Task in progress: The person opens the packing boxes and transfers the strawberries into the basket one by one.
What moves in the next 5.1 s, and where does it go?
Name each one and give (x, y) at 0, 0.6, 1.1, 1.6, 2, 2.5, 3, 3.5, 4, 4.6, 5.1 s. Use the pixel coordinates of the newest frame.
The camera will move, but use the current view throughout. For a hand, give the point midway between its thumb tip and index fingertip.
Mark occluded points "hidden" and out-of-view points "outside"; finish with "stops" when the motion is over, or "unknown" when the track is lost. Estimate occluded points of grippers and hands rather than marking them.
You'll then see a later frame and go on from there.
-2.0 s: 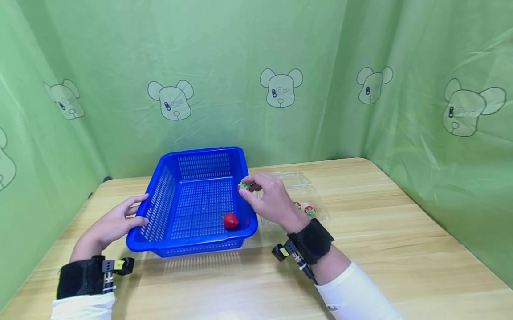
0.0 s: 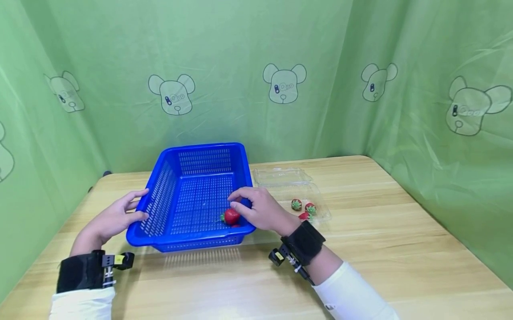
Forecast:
small red strawberry: (297, 205) (297, 205) hidden hidden hidden hidden hidden hidden hidden (289, 184) (289, 180)
right hand: (243, 203) (262, 191) (288, 182) (300, 189) (301, 195) (304, 202) (303, 202) (301, 196) (299, 192) (295, 184) (294, 179)

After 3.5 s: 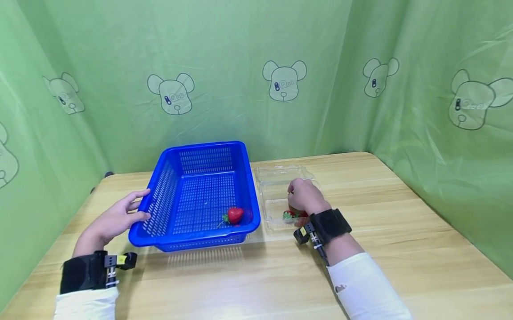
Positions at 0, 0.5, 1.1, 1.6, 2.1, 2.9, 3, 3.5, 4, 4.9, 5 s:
small red strawberry: hidden hidden (290, 182) (290, 178) (289, 177) (287, 175) (287, 175) (286, 173) (284, 173) (277, 177) (276, 177)
right hand: (302, 194) (300, 190) (296, 182) (296, 177) (293, 175) (291, 174) (291, 174) (290, 172) (288, 173) (281, 175) (280, 176)

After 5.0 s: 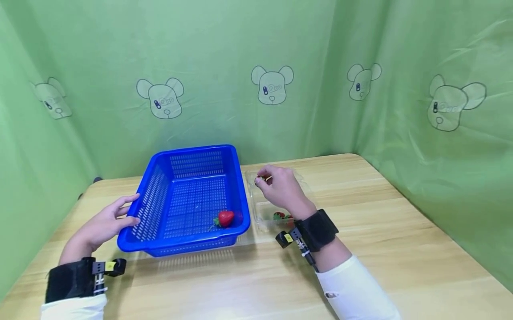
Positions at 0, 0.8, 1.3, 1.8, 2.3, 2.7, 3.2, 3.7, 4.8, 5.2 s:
small red strawberry: (265, 179) (257, 180) (255, 182) (254, 182) (252, 183) (249, 184) (243, 187) (238, 192) (227, 202) (220, 208)
right hand: (269, 178) (263, 181) (262, 182) (259, 183) (257, 184) (253, 186) (249, 189) (244, 194) (235, 202) (232, 206)

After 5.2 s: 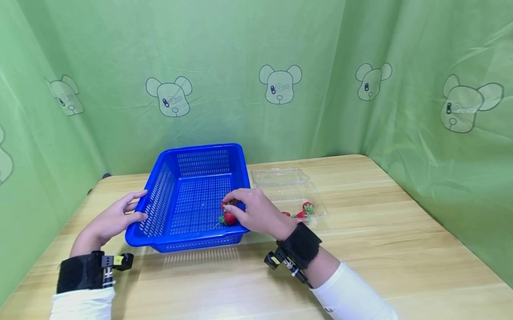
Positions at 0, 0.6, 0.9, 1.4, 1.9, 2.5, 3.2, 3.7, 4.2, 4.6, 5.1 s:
small red strawberry: (227, 205) (225, 207) (225, 208) (199, 203) stops
right hand: (238, 205) (237, 205) (237, 206) (238, 206) (240, 205) (252, 194) (272, 194) (286, 206) (292, 216) stops

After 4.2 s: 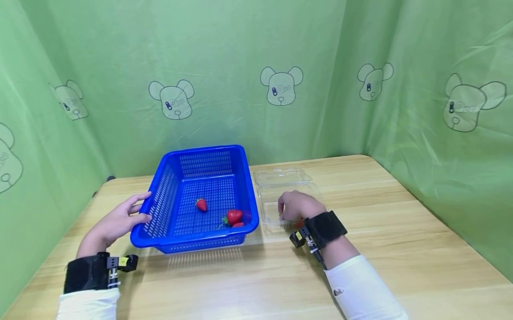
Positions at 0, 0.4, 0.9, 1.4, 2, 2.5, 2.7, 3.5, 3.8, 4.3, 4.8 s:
red strawberry: (286, 214) (286, 213) (285, 211) (283, 206) (282, 203) (282, 202) (281, 202) (280, 199) (279, 198) (279, 196) (278, 194)
right hand: (294, 217) (294, 218) (293, 216) (290, 212) (289, 210) (289, 209) (288, 209) (286, 206) (285, 205) (284, 202) (284, 200)

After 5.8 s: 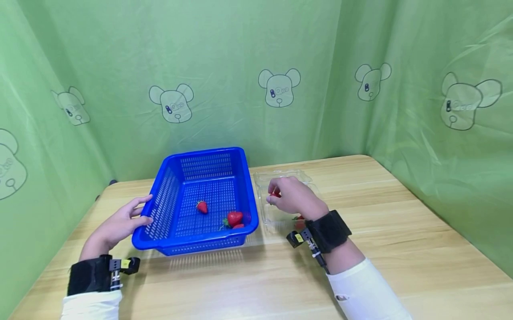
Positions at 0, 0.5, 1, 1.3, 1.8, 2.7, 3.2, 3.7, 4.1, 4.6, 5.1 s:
red strawberry: (275, 193) (273, 194) (271, 193) (270, 193) (266, 192) (257, 194) (252, 193) (244, 195) (236, 200) (232, 207) (231, 208)
right hand: (280, 197) (278, 197) (276, 197) (274, 196) (270, 195) (262, 196) (257, 195) (251, 197) (243, 200) (240, 207) (239, 208)

